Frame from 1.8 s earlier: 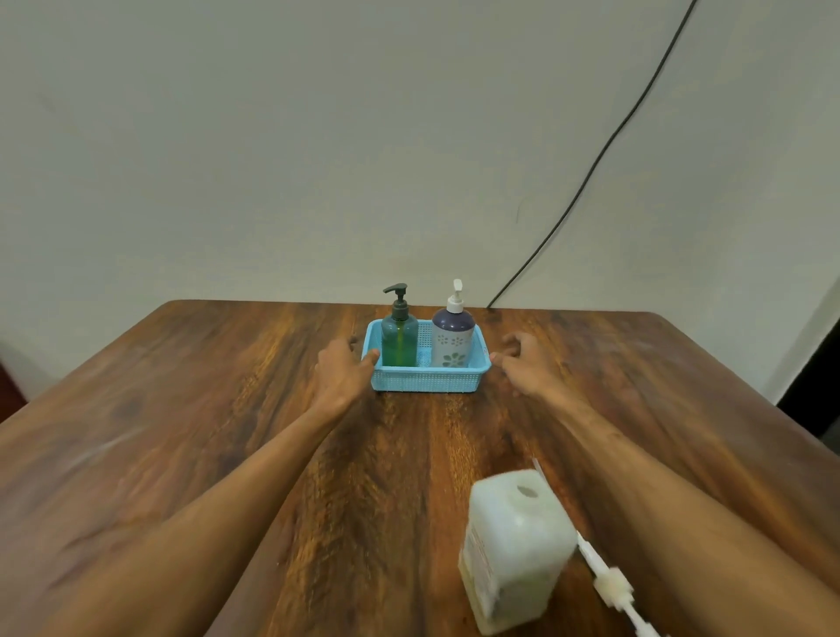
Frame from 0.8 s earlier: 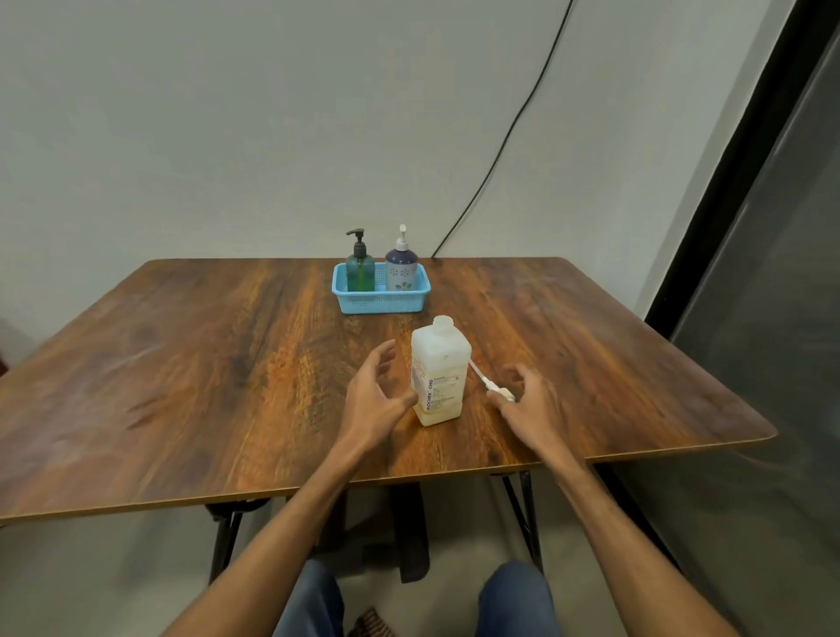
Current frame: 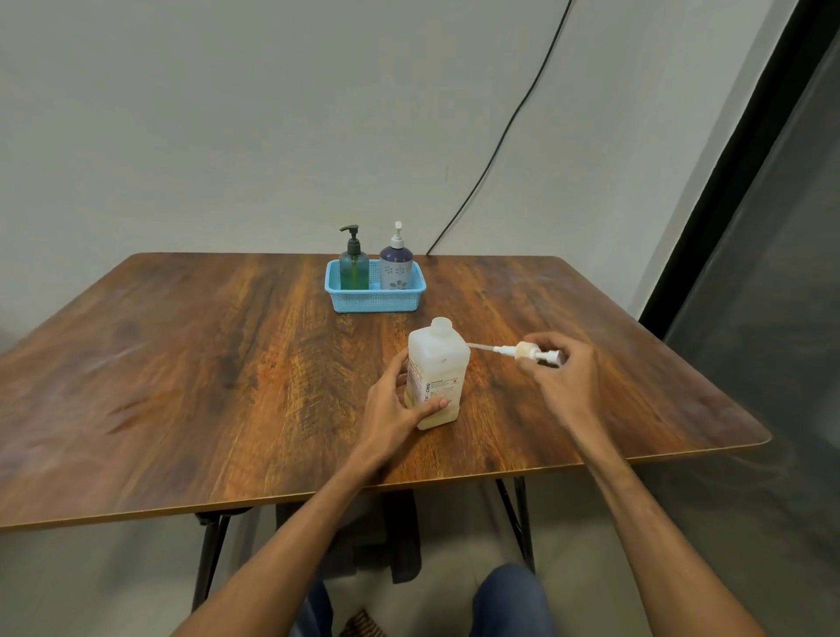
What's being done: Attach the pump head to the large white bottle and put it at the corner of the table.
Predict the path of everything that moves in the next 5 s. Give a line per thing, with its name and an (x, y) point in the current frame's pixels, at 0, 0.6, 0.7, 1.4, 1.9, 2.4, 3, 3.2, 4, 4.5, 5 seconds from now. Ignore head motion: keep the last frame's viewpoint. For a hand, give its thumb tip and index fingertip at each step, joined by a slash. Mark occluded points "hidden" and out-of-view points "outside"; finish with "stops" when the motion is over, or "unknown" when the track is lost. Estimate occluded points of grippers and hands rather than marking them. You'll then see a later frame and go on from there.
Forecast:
white pump head with tube: (528, 352) (538, 244) (534, 237) (483, 262) (453, 293) (442, 314) stops
right hand: (515, 359)/(521, 341) (535, 246)/(543, 239) (531, 240)/(538, 233) (483, 272)/(489, 252) (450, 305)/(460, 286) (439, 328)/(439, 307) (442, 335)/(444, 315) (444, 335)/(441, 315) (436, 334)/(441, 315) (435, 338)/(436, 318) (425, 335)/(444, 319)

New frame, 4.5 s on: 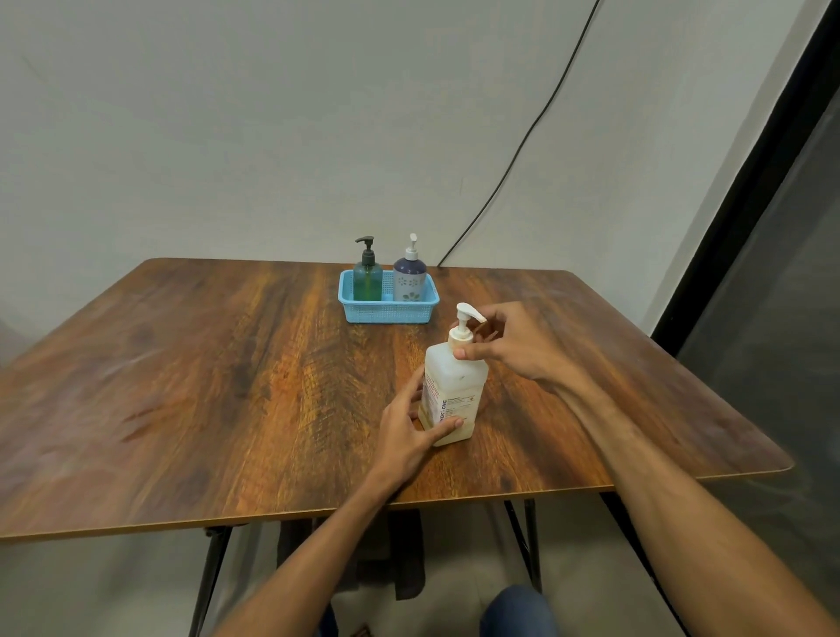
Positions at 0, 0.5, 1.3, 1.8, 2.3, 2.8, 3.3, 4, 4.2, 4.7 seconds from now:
large white bottle: (454, 391) (453, 392) (454, 393) (454, 392) (454, 392) (453, 393) (455, 392) (455, 392) (455, 391) (455, 294)
white pump head with tube: (461, 332) (460, 332) (462, 333) (462, 333) (461, 333) (462, 334) (461, 334) (462, 332) (462, 333) (460, 247)
left hand: (461, 418)/(428, 360) (461, 417)/(430, 361) (462, 419)/(429, 361) (462, 418)/(429, 359) (462, 418)/(430, 360) (463, 418)/(429, 362) (462, 418)/(426, 362) (463, 419)/(427, 362) (465, 417)/(434, 360) (457, 314)/(438, 275)
right hand: (453, 355)/(454, 334) (443, 351)/(462, 335) (450, 351)/(461, 329) (440, 350)/(460, 330) (433, 350)/(464, 333) (441, 353)/(460, 333) (451, 344)/(462, 323) (473, 381)/(483, 338) (462, 415)/(467, 362) (458, 320)/(464, 272)

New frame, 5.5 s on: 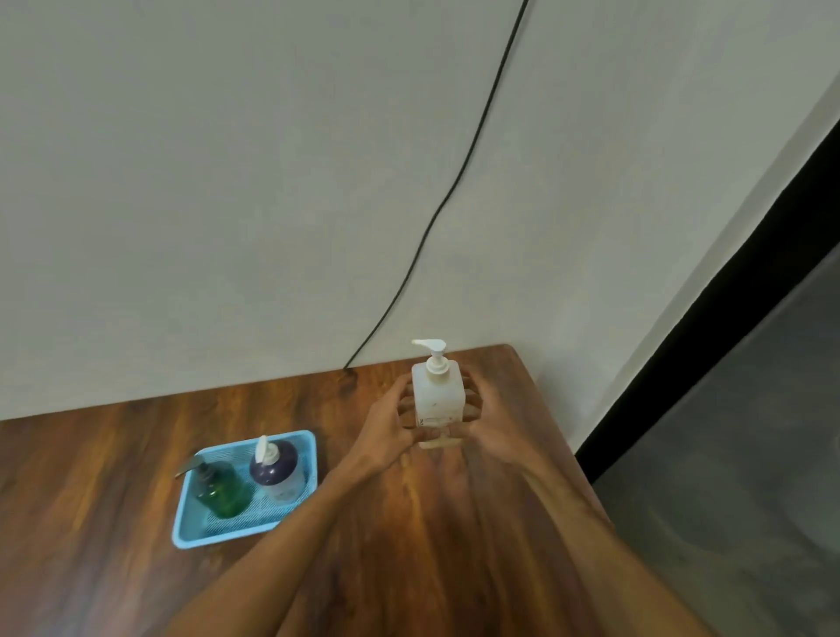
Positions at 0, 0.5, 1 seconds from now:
large white bottle: (438, 401) (488, 359) (494, 358)
white pump head with tube: (437, 361) (492, 333) (499, 332)
left hand: (444, 431)/(426, 377) (488, 383)/(474, 346) (492, 382)/(480, 345)
right hand: (439, 431)/(448, 374) (487, 375)/(488, 344) (494, 377)/(494, 340)

